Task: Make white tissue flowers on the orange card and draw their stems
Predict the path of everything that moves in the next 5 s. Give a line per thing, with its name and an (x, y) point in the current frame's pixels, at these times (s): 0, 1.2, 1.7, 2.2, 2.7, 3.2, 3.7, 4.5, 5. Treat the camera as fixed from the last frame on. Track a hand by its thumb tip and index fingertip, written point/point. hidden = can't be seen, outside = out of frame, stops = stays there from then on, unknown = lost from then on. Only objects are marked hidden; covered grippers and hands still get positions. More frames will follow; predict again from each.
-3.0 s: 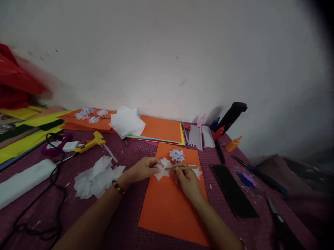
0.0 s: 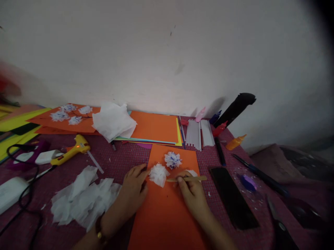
pointed wooden stick: (187, 179) (185, 188) (179, 191) (180, 193) (175, 196) (187, 189) (180, 187) (181, 186) (182, 171)
left hand: (142, 182)/(150, 171) (148, 185)/(151, 165) (151, 188)/(149, 167) (151, 189)/(147, 163) (151, 190)/(147, 163) (151, 189)/(150, 165) (150, 188)/(149, 165) (150, 190)/(150, 164) (154, 189)/(153, 179)
right hand: (179, 177)/(176, 185) (180, 182)/(178, 189) (174, 187)/(171, 193) (173, 188)/(169, 192) (171, 193)/(165, 193) (183, 185)/(179, 191) (176, 185)/(174, 191) (173, 183)/(171, 188) (185, 189)/(185, 189)

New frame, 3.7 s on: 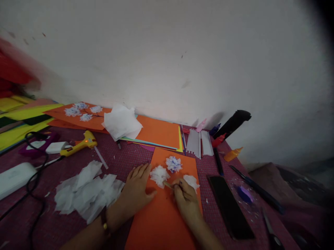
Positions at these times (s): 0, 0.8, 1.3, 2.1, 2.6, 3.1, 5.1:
orange card with tissue flowers: (166, 203) (166, 203) (166, 203) (166, 203) (170, 199) (171, 191) hidden
pointed wooden stick: (178, 192) (179, 191) (182, 175) (138, 172) (107, 170) stops
left hand: (151, 188)/(151, 166) (150, 190)/(153, 165) (157, 187)/(156, 178) (120, 168)/(123, 163) outside/(153, 227) (134, 230)/(138, 201) unknown
right hand: (176, 187)/(174, 192) (174, 185)/(172, 190) (187, 188)/(187, 188) (209, 247)/(203, 231) (204, 227)/(200, 217) (197, 222)/(194, 208) unknown

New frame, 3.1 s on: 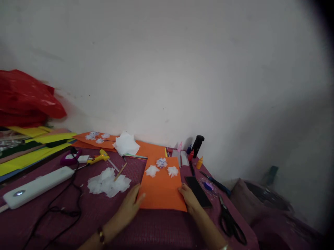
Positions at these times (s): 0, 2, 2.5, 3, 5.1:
orange card with tissue flowers: (162, 184) hidden (123, 159) (162, 162) (171, 186)

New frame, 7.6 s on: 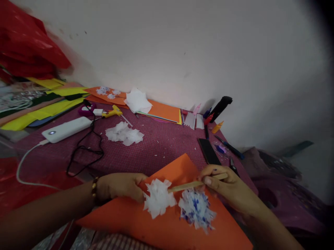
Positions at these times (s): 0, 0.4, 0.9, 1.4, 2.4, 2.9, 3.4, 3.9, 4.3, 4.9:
orange card with tissue flowers: (170, 208) (169, 215) (169, 220) (169, 220) (168, 220) (167, 205) (172, 149) (174, 150) (173, 146) (172, 144)
pointed wooden stick: (197, 183) (193, 186) (190, 187) (189, 190) (189, 192) (196, 171) (200, 130) (191, 135) (191, 140) (192, 141)
left hand: (145, 207)/(159, 208) (147, 208)/(161, 211) (144, 210)/(159, 212) (143, 210)/(160, 214) (144, 210)/(160, 213) (139, 194)/(153, 199) (159, 138)/(157, 138) (157, 130)/(159, 132) (160, 126)/(155, 130) (160, 140)/(157, 146)
right hand: (203, 181)/(202, 185) (196, 184)/(192, 186) (191, 182)/(189, 189) (189, 185)/(189, 193) (188, 188)/(186, 193) (204, 160)/(202, 164) (209, 134)/(208, 133) (197, 135)/(195, 135) (198, 138)/(195, 141) (197, 139)/(195, 141)

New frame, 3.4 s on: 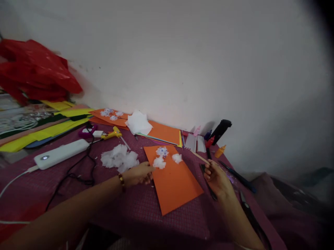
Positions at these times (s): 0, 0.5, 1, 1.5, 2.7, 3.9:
pointed wooden stick: (201, 158) (191, 161) (192, 168) (193, 168) (178, 156) (177, 154)
left hand: (156, 165)/(155, 165) (156, 155)/(158, 157) (159, 150)/(154, 154) (158, 168)/(154, 176) (158, 159)/(159, 162) (154, 165)/(159, 154)
right hand: (211, 163)/(209, 161) (198, 162)/(196, 162) (199, 166)/(196, 168) (199, 167)/(196, 170) (185, 155)/(181, 156) (183, 154)/(180, 155)

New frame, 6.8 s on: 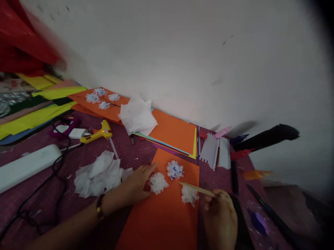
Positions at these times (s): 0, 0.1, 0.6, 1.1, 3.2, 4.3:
pointed wooden stick: (202, 191) (206, 187) (211, 184) (207, 184) (208, 184) (189, 173)
left hand: (147, 190)/(158, 166) (146, 186)/(158, 166) (144, 173)/(152, 167) unknown
right hand: (221, 195)/(215, 195) (222, 189)/(215, 190) (224, 190)/(220, 190) (222, 188)/(220, 189) (215, 186)/(215, 187) (211, 178)/(205, 179)

